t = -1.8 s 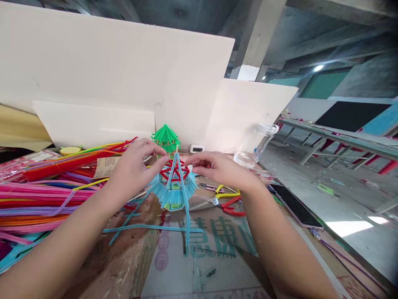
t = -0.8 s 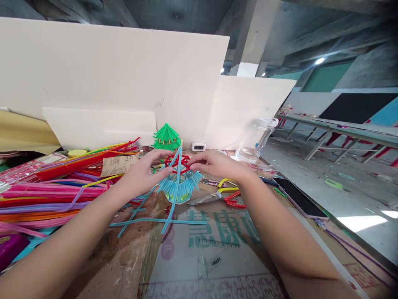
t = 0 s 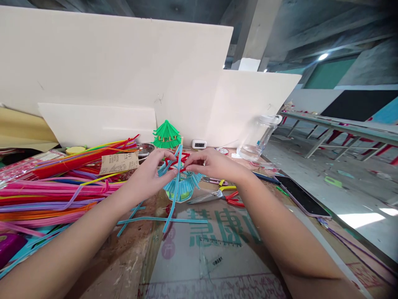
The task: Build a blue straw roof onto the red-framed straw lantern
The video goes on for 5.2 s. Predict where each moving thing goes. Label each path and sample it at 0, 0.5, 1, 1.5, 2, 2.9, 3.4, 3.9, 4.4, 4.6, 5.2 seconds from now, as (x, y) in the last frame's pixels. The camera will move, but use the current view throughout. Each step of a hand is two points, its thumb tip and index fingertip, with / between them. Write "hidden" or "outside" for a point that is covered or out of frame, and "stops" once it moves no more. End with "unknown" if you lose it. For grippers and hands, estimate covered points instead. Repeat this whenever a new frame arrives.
left hand: (177, 168)/(175, 162) (177, 169)/(177, 162) (178, 170)/(177, 163) (178, 170)/(177, 162) (158, 148)/(159, 154) (154, 145)/(150, 156) (151, 145)/(158, 155) (146, 144)/(154, 162) (155, 152)/(146, 161) (168, 164)/(170, 152) (176, 171)/(180, 165)
right hand: (188, 169)/(184, 171) (187, 169)/(184, 171) (188, 169)/(185, 171) (188, 169)/(184, 172) (188, 166)/(183, 168) (194, 149)/(190, 142) (195, 152)/(193, 156) (203, 141)/(201, 146) (203, 144)/(202, 150) (201, 150)/(197, 154) (185, 171)/(182, 171)

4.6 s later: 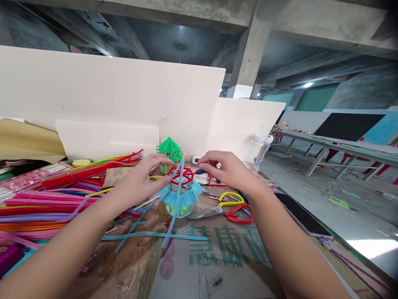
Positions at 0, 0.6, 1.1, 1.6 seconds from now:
left hand: (171, 176)/(173, 166) (177, 184)/(181, 178) (182, 184)/(180, 184) (221, 264)/(220, 273)
right hand: (200, 165)/(196, 168) (185, 184)/(183, 184) (202, 155)/(201, 160) (279, 203)/(279, 191)

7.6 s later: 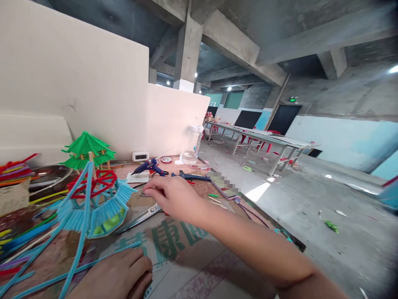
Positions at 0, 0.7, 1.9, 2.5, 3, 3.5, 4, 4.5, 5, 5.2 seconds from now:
left hand: (147, 273)/(148, 282) (46, 152)/(46, 162) (74, 182)/(69, 181) (82, 194)/(77, 189) (85, 192)/(86, 191) (89, 195)/(85, 195) (82, 193)/(85, 194) (89, 195)/(87, 196) stops
right hand: (146, 191)/(144, 194) (106, 190)/(113, 199) (104, 193)/(106, 197) (97, 202)/(93, 203) (100, 200)/(98, 204) stops

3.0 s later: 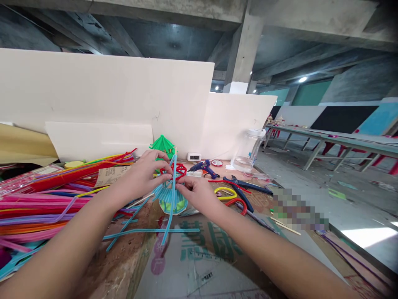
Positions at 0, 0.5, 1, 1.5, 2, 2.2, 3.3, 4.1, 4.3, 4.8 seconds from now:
light blue straw piece: (170, 214) (171, 215) (171, 216) (169, 216) (170, 217) (169, 218) (170, 218) (167, 222) stops
left hand: (171, 176)/(170, 176) (173, 180)/(169, 179) (170, 177)/(170, 178) (173, 179)/(170, 180) (175, 179)/(171, 180) (174, 179)/(170, 180) (173, 178)/(170, 181) (169, 167)/(162, 169) (165, 164)/(163, 163) (161, 162)/(163, 158)
right hand: (177, 186)/(174, 188) (176, 186)/(174, 188) (176, 187)/(173, 190) (176, 187)/(173, 189) (176, 187)/(173, 189) (176, 187)/(173, 189) (176, 187)/(173, 189) (194, 146)/(194, 158) (187, 146)/(187, 156) (227, 208)/(209, 198)

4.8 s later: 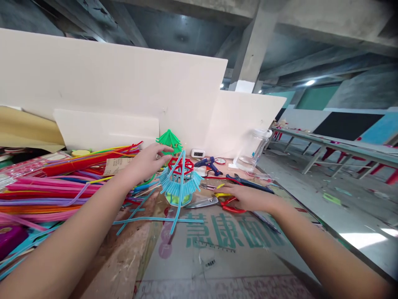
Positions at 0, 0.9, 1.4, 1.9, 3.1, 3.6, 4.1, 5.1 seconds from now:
scissors with red and yellow handles: (219, 200) (239, 187) (229, 197) (226, 198) (221, 196) (218, 202) stops
light blue straw piece: (178, 208) (178, 208) (178, 208) (178, 208) (178, 208) (178, 208) (178, 208) (189, 161)
left hand: (172, 155)/(172, 152) (177, 159)/(178, 157) (179, 162)/(178, 161) (180, 163)/(180, 162) (177, 162)/(179, 161) (175, 157)/(175, 156) (174, 156)/(175, 155) (180, 151)/(180, 157)
right hand: (232, 203)/(214, 193) (245, 202)/(230, 188) (229, 211)/(222, 200) (224, 212)/(218, 203) (220, 212)/(216, 205) (224, 212)/(213, 202) (213, 202)/(202, 198) (196, 177)/(196, 177)

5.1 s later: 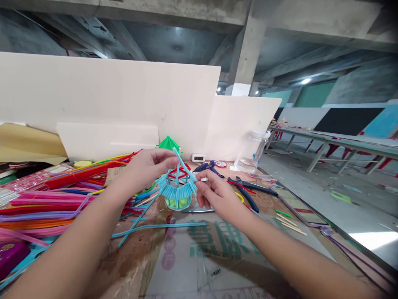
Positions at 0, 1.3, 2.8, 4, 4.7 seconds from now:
scissors with red and yellow handles: (215, 208) (215, 208) (219, 207) (219, 171) (219, 172)
light blue straw piece: (187, 169) (201, 193) (186, 187) (179, 171) (179, 171)
left hand: (178, 159)/(178, 165) (191, 169)/(188, 172) (191, 167)/(188, 170) (192, 167)/(193, 165) (193, 168)/(196, 167)
right hand: (195, 183)/(195, 184) (194, 190)/(194, 194) (242, 212)/(223, 198) (214, 192)/(214, 166) (213, 194)/(214, 167)

